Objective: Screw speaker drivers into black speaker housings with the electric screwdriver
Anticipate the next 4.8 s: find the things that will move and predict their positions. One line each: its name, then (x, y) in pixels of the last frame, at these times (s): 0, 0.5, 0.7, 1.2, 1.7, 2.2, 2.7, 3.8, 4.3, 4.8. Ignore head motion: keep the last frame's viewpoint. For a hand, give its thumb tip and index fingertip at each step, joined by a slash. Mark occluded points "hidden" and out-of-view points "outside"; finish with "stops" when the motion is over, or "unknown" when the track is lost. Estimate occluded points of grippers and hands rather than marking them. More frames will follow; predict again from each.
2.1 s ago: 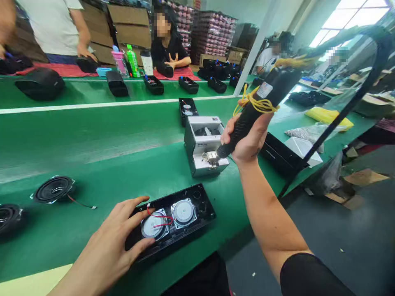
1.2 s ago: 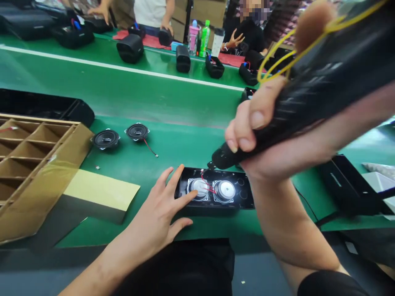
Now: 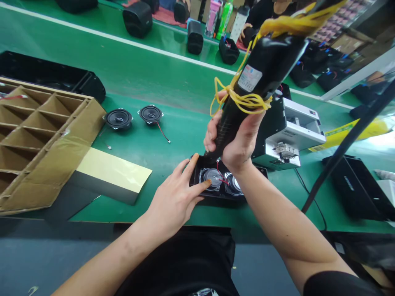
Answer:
black electric screwdriver: (244, 97) (233, 109) (237, 106) outside outside outside outside (365, 191) (392, 184) outside
black speaker housing: (222, 183) (227, 183) (227, 182) (230, 180) (224, 178) (218, 179) stops
left hand: (197, 192)/(211, 182) (197, 190)/(209, 181) (197, 190)/(209, 182) (200, 191)/(225, 174) (223, 191)/(243, 178) (219, 187)/(234, 177) (222, 191)/(233, 178) (225, 194)/(234, 177) (225, 192)/(234, 177) (224, 191)/(233, 178)
right hand: (262, 105)/(220, 102) (248, 118)/(211, 125) (242, 117)/(212, 125) unknown

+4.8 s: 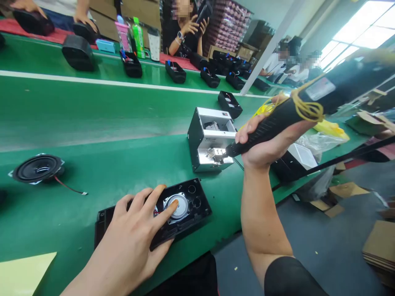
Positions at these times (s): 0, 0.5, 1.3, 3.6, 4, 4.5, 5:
black electric screwdriver: (293, 111) (288, 114) (252, 218) (312, 108) (291, 109) (304, 120) hidden
left hand: (168, 228)/(176, 206) (170, 230)/(177, 206) (161, 238)/(171, 208) (156, 232)/(171, 207) (155, 231)/(172, 208) (154, 234)/(171, 205) (143, 245)/(151, 217)
right hand: (318, 112)/(257, 113) (315, 117)/(262, 112) (266, 224)/(269, 233) (345, 104)/(271, 115) (319, 110)/(265, 110) (346, 124)/(276, 107) unknown

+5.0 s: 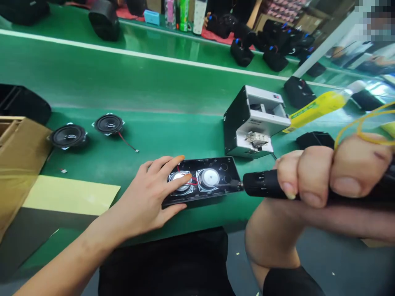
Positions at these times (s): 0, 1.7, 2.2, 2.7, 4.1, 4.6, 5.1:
black electric screwdriver: hidden (260, 190) (288, 180) outside outside (326, 137) (201, 185)
black speaker housing: (194, 181) (191, 183) (191, 182) (192, 183) (191, 185) (192, 182) (186, 184)
left hand: (180, 199)/(188, 180) (182, 202)/(190, 180) (182, 200)/(189, 180) (177, 195)/(190, 179) (171, 200)/(187, 179) (172, 202)/(184, 181) (175, 203)/(185, 181)

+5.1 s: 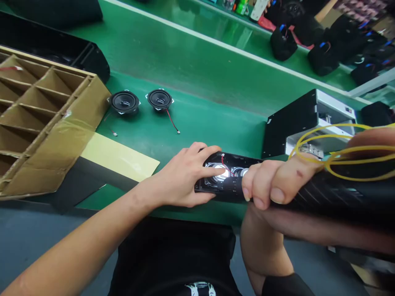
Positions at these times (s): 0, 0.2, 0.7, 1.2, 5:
black electric screwdriver: (343, 189) (332, 185) (322, 178) (314, 194) hidden
black speaker housing: (227, 177) (226, 176) (225, 176) (223, 178) (207, 51)
left hand: (213, 192)/(226, 174) (213, 193)/(225, 174) (213, 193)/(226, 175) (214, 194)/(223, 176) outside
right hand: (352, 190)/(288, 213) (351, 201)/(276, 206) (284, 223)/(264, 193) (287, 178)/(259, 183) unknown

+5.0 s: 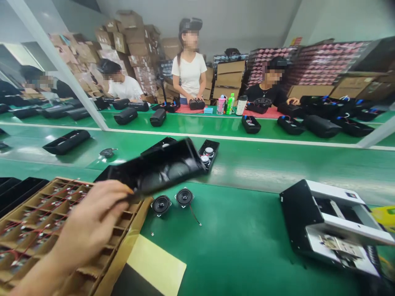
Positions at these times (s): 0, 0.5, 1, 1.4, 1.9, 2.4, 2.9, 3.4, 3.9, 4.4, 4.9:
black speaker housing: (157, 169) (239, 282) stops
round speaker driver with red wire: (184, 197) (184, 197) (185, 188) (230, 197) (243, 209) (247, 215) (259, 286) (251, 278) (251, 279) (251, 280) (253, 282)
round speaker driver with red wire: (161, 205) (161, 205) (164, 203) (171, 197) (180, 223) (183, 224) (229, 287) (226, 277) stops
left hand: (126, 200)/(129, 200) outside (171, 218)/(170, 202) (178, 197)/(174, 189) (184, 224)/(182, 213) (185, 232)/(181, 218) outside/(230, 270) (224, 286)/(227, 269) (223, 290)/(227, 274) (224, 286)/(226, 272) (228, 286)/(229, 270)

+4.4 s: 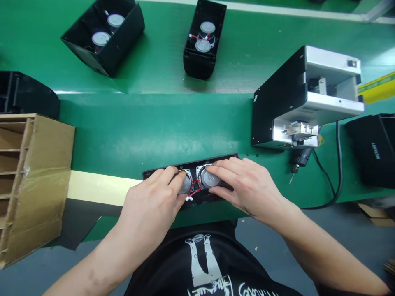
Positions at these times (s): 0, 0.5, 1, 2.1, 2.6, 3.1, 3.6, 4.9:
black electric screwdriver: (302, 153) (302, 153) (302, 153) (302, 153) (354, 144) hidden hidden hidden
black speaker housing: (192, 181) (192, 181) (192, 181) (206, 185) (194, 183) (203, 178) stops
round speaker driver with red wire: (183, 182) (184, 182) (185, 182) (192, 177) (192, 177) (192, 177) (192, 177) hidden
left hand: (180, 188)/(183, 177) (184, 187)/(186, 175) (184, 188)/(185, 176) (196, 205)/(204, 181) (201, 194)/(213, 174) (204, 186)/(223, 172) (206, 186)/(227, 172) (216, 177)/(218, 164)
right hand: (210, 185)/(208, 170) (213, 186)/(210, 172) (213, 186)/(211, 172) (342, 135)/(334, 137) (351, 127)/(331, 136) unknown

